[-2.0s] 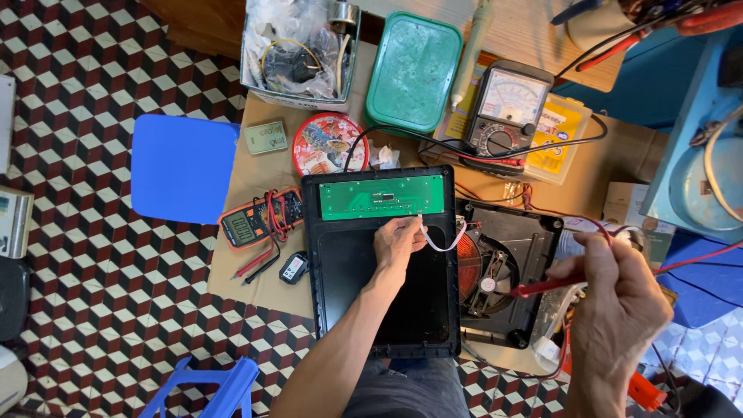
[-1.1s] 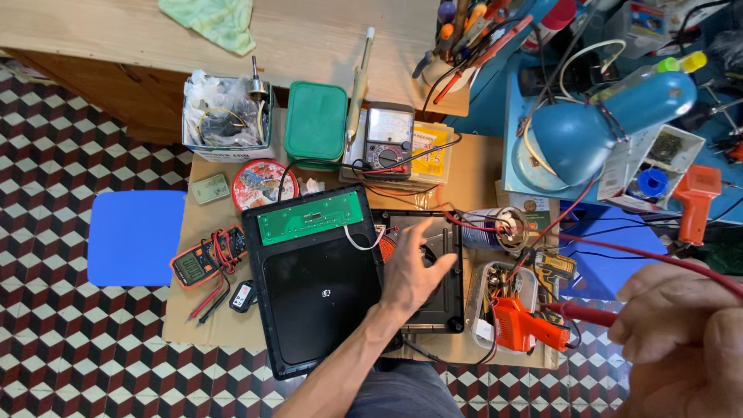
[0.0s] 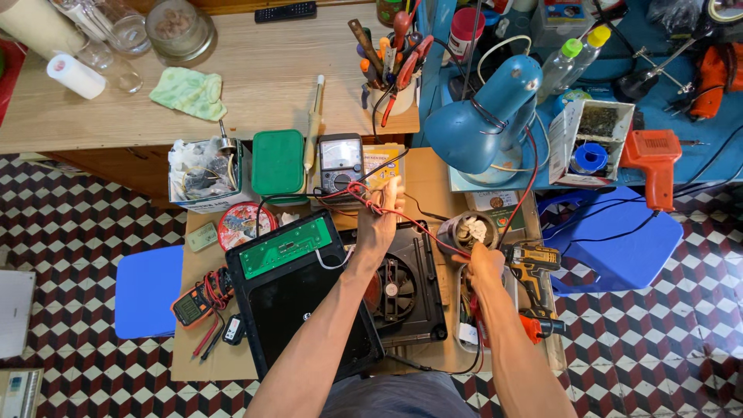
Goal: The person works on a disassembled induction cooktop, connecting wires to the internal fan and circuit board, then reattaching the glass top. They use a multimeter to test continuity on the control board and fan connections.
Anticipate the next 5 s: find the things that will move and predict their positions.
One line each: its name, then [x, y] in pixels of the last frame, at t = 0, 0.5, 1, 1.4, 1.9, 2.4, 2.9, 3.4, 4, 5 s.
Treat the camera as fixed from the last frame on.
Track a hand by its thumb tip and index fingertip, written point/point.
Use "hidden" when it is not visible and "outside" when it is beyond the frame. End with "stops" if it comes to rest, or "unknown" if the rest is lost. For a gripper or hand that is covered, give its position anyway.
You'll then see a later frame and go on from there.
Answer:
red multimeter probe with lead: [474, 290] [485, 306] [461, 334] [438, 361] [398, 336] [390, 349] [340, 348] [316, 315] [460, 295] [342, 251]
black multimeter probe with lead: hidden hidden [433, 247] [404, 271] [361, 307] [328, 292] [267, 295] [294, 316] [261, 337] [284, 275]
left hand: [391, 186]/[398, 181] [436, 213]/[448, 204] [414, 200]/[439, 202] [422, 184]/[430, 170] [350, 311]/[351, 293] [331, 293]/[329, 293] [257, 285]/[268, 287] [299, 312]/[306, 325] [259, 344]/[259, 334] [264, 267]/[290, 271]
right hand: [477, 246]/[471, 253] [474, 244]/[497, 230] [419, 264]/[429, 237] [420, 299]/[408, 310] [401, 253]/[387, 264] [370, 269]/[354, 278] [377, 279]/[342, 296] [368, 264]/[337, 273] [472, 283]/[457, 280] [323, 249]/[327, 243]

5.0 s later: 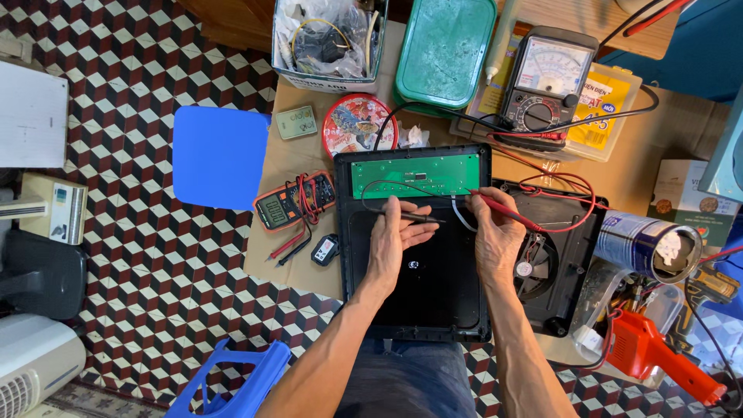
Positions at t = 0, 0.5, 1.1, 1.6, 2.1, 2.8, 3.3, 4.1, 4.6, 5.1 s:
black multimeter probe with lead: [412, 216] [446, 357] [421, 308] [410, 246] [404, 227] [409, 199] [411, 199] [409, 198] [413, 191] [419, 172]
left hand: [391, 200]/[416, 209] [440, 385]/[445, 378] [414, 307]/[429, 297] [414, 230]/[415, 217] [428, 208]/[424, 205] [436, 196]/[433, 193] [438, 196]/[435, 193] [437, 196]/[435, 192] [442, 191]/[439, 189] [442, 185]/[442, 183]
right hand: [478, 198]/[481, 189] [476, 199]/[479, 187] [484, 193]/[486, 184] [485, 201]/[489, 194] [484, 207]/[488, 202] [478, 201]/[485, 195] [473, 202]/[479, 194] [472, 203]/[477, 196] [475, 202]/[480, 196] [486, 198]/[489, 194]

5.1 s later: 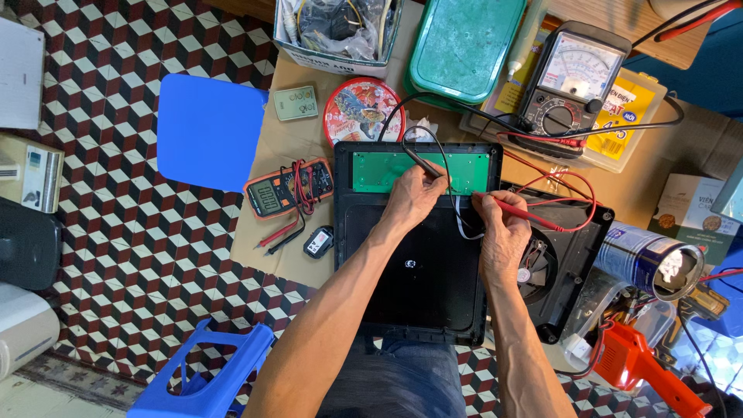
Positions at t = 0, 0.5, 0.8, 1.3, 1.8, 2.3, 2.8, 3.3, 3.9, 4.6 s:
red multimeter probe with lead: [519, 212] [521, 213] [520, 213] [521, 214] [520, 213] [502, 219] [494, 219] stops
right hand: [490, 198]/[493, 194] [492, 198]/[494, 195] [492, 197]/[494, 195] [491, 198]/[495, 195] [491, 198]/[493, 195] [473, 204]/[478, 198] stops

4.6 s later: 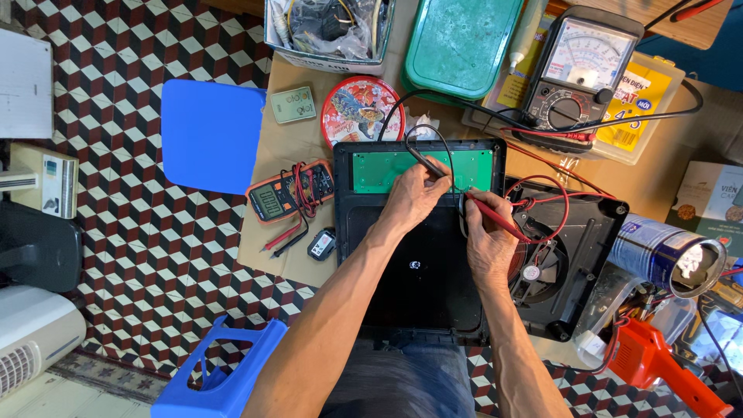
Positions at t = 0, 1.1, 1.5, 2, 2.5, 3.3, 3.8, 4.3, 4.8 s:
red multimeter probe with lead: [497, 218] [497, 219] [497, 220] [495, 219] [496, 220] [517, 197] [511, 200] stops
right hand: [470, 205]/[476, 197] [469, 205]/[475, 199] [468, 206]/[474, 198] [468, 206]/[472, 199] [468, 206]/[474, 199] [483, 190]/[484, 187] [475, 194]/[477, 190] stops

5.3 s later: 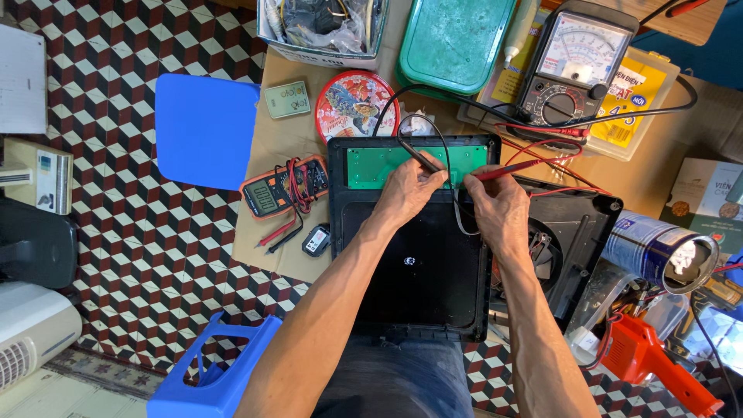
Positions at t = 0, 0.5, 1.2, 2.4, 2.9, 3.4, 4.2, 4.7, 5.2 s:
red multimeter probe with lead: [504, 171] [503, 167] [500, 164] [507, 212] [479, 226] stops
right hand: [469, 177]/[474, 176] [470, 176]/[472, 177] [468, 174]/[472, 177] [475, 199]/[479, 189] [461, 211]/[468, 197] [464, 206]/[474, 197] [460, 205]/[468, 196] stops

